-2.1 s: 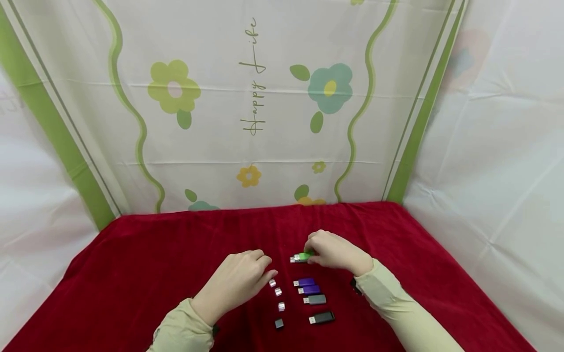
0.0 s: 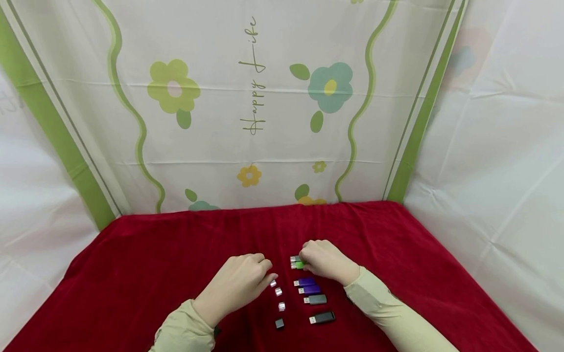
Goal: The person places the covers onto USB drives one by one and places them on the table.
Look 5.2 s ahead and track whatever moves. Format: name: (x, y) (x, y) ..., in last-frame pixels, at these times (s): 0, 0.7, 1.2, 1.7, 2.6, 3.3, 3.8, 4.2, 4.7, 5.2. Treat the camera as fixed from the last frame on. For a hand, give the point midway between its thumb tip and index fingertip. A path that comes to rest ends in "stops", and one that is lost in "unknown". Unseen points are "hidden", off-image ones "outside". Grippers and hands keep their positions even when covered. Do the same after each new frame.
purple USB drive: (304, 283) (304, 283) (304, 283) (303, 282) (302, 281) (303, 280) (302, 276) (303, 267) (307, 260) (306, 253)
left hand: (270, 279) (265, 282) (264, 283) (263, 284) (263, 285) (264, 286) (263, 286) (262, 286) (261, 290) (266, 287)
right hand: (308, 270) (308, 275) (308, 283) (311, 283) (311, 285) (312, 285) (310, 282) (312, 272) (316, 265) (311, 259)

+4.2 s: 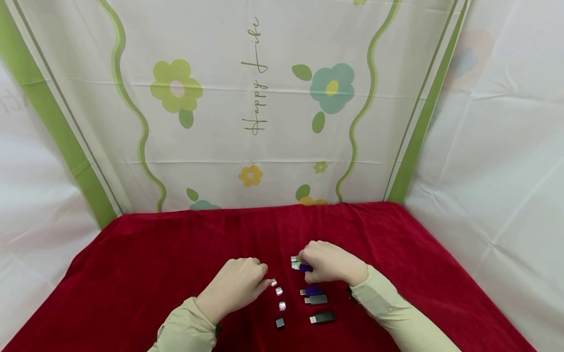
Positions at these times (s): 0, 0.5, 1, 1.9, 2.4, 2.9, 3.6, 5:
purple USB drive: (304, 267) (308, 259) (307, 253) (306, 254) (305, 256) stops
clear USB cap: (273, 283) (273, 283) (273, 283) (272, 282) (274, 282) hidden hidden (269, 268)
left hand: (262, 285) (262, 289) (266, 286) (266, 289) (267, 288) (271, 283) (271, 283) (266, 272)
right hand: (312, 272) (317, 265) (312, 259) (311, 261) stops

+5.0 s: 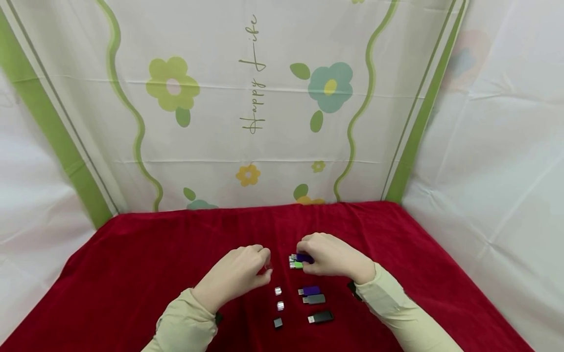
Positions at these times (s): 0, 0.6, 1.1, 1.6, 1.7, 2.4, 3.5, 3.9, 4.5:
clear USB cap: (267, 268) (268, 269) (270, 266) (273, 266) (274, 266) (276, 265) (278, 265) stops
right hand: (308, 265) (308, 266) (308, 265) (307, 265) (306, 266) (300, 269) stops

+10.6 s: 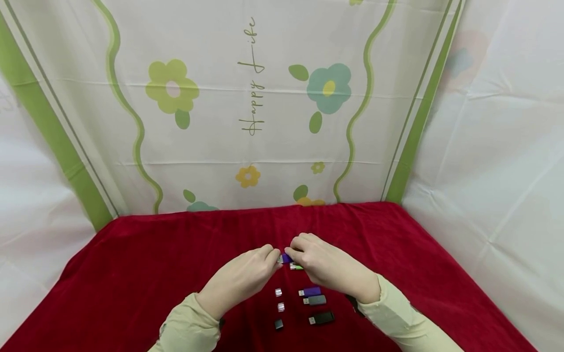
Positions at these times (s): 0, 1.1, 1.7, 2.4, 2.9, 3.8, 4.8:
purple USB drive: (287, 258) (288, 256) (299, 255) (300, 269) stops
clear USB cap: (280, 259) (279, 257) (292, 256) (293, 269) stops
left hand: (275, 267) (276, 264) (268, 270) (267, 273) (267, 275) (268, 276) (268, 280)
right hand: (296, 260) (292, 259) (307, 260) (308, 273) (306, 274) (308, 274) (312, 291)

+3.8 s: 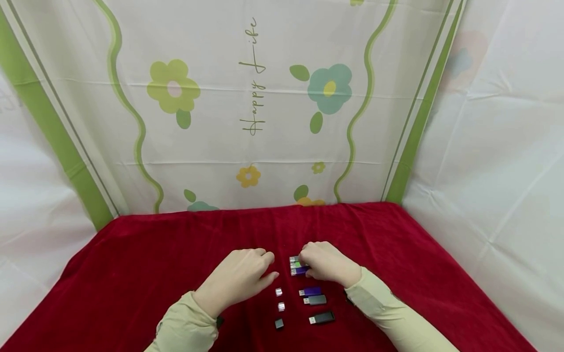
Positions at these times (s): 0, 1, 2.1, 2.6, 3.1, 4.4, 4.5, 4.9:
purple USB drive: (310, 291) (310, 291) (306, 287) (305, 286) (306, 283) (308, 264) stops
left hand: (268, 276) (268, 280) (266, 281) (267, 282) (267, 283) (271, 295) stops
right hand: (308, 274) (312, 290) (313, 284) (316, 285) (316, 286) (317, 271) stops

